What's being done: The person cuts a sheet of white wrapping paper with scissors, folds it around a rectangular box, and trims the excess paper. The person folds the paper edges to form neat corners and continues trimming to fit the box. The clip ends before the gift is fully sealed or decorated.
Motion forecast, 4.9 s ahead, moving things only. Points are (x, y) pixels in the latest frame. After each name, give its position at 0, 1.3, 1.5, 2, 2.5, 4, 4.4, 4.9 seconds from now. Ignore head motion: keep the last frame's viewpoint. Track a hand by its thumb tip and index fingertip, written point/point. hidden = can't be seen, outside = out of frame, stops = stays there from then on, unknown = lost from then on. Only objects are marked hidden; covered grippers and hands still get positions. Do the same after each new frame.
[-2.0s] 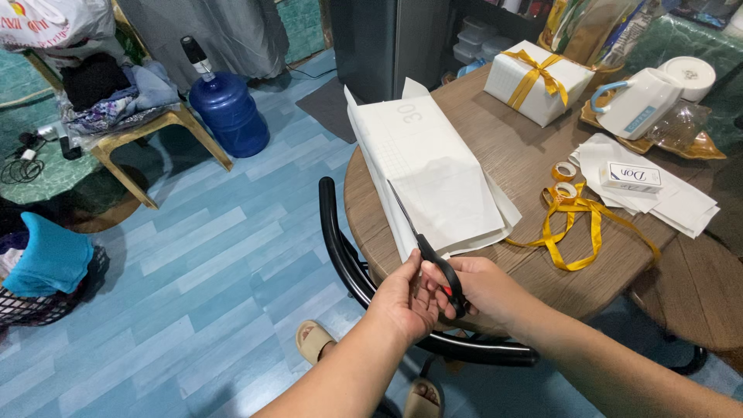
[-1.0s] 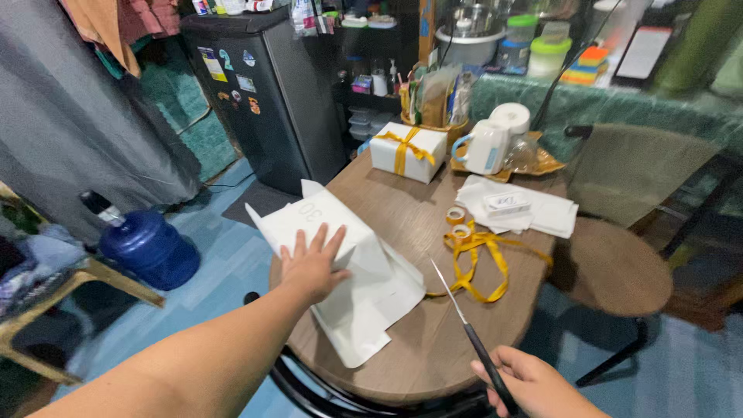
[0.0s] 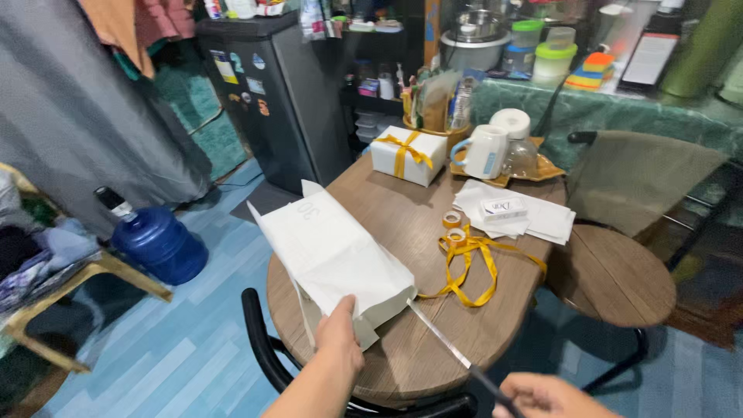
black scissors with red handle accent: (476, 372) (490, 250) (508, 278) (457, 298) (445, 282) outside (424, 397) (434, 405)
box in white wrapping paper printed with 30: (331, 258) (332, 260) (332, 260) (341, 268) (333, 301) (336, 297) (325, 304) (331, 301)
left hand: (350, 299)/(348, 301) (328, 289)/(345, 313) (283, 278)/(295, 246) (299, 284)/(320, 235) (329, 346)/(307, 284) (417, 237)/(419, 239) (419, 238)/(422, 240) (430, 263)/(447, 263)
right hand: (503, 411)/(503, 412) (509, 257)/(508, 271) (531, 288)/(517, 302) (444, 338)/(440, 341) (424, 306)/(435, 325) outside outside outside

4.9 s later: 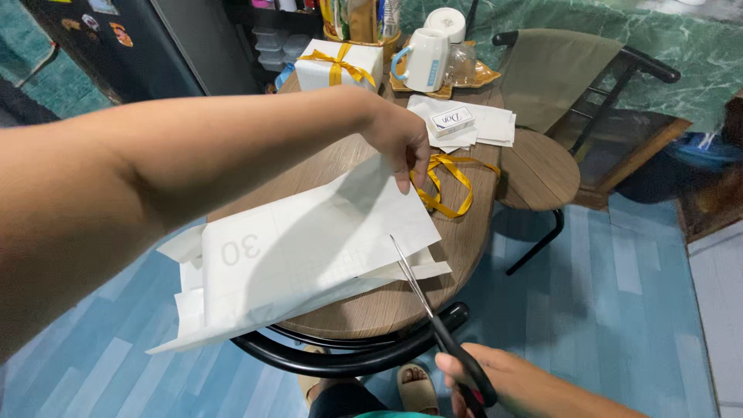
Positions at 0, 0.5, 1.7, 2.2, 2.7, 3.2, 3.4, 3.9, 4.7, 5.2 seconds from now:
black scissors with red handle accent: (437, 322) (423, 298) (421, 298) (418, 289) (415, 283) (408, 270) (403, 257) (399, 247) (392, 234) (387, 227)
right hand: (444, 356)/(453, 389) (430, 329)/(437, 359) (427, 335)/(438, 360) (423, 323)/(435, 346) (418, 317)/(429, 339) (409, 300)/(425, 325) (405, 286)/(419, 315) (399, 277)/(411, 303) (392, 263)/(406, 289) (387, 254)/(396, 280)

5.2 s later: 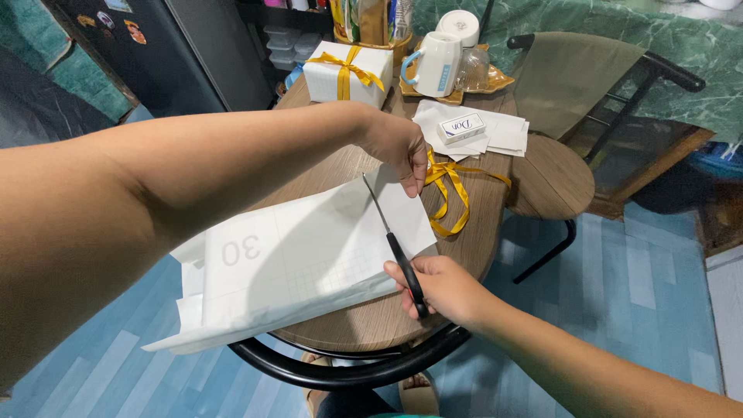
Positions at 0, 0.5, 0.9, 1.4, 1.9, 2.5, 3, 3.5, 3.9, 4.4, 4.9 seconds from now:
black scissors with red handle accent: (391, 238) (404, 250) (487, 300) (543, 322) (568, 300) (590, 307) (590, 303) (586, 309) (574, 304) (498, 257) (464, 219)
box in white wrapping paper printed with 30: (298, 253) (310, 268) (310, 268) (310, 268) (310, 268) (310, 268) (310, 268) (310, 268) (310, 268) (300, 263) (289, 262)
small white paper offcut: (405, 212) (418, 190) (419, 120) (430, 131) (441, 140) (441, 145) (441, 145) (450, 151) (457, 148) stops
left hand: (409, 195)/(414, 193) (421, 168)/(430, 170) (406, 130)/(412, 116) (418, 130)/(421, 112) (435, 137)/(427, 133) (461, 146)/(439, 125) (458, 141)/(444, 115) (459, 141)/(442, 124) (445, 102)/(433, 84) (350, 255)/(353, 248) (348, 257)/(343, 254)
right hand: (390, 266)/(399, 292) (405, 283)/(416, 308) (494, 344)/(503, 364) (544, 354)/(553, 382) (568, 327)/(569, 354) (587, 334)/(587, 364) (588, 329)/(589, 361) (584, 336)/(590, 368) (571, 334)/(571, 358) (505, 288)/(502, 308) (473, 259)/(482, 256)

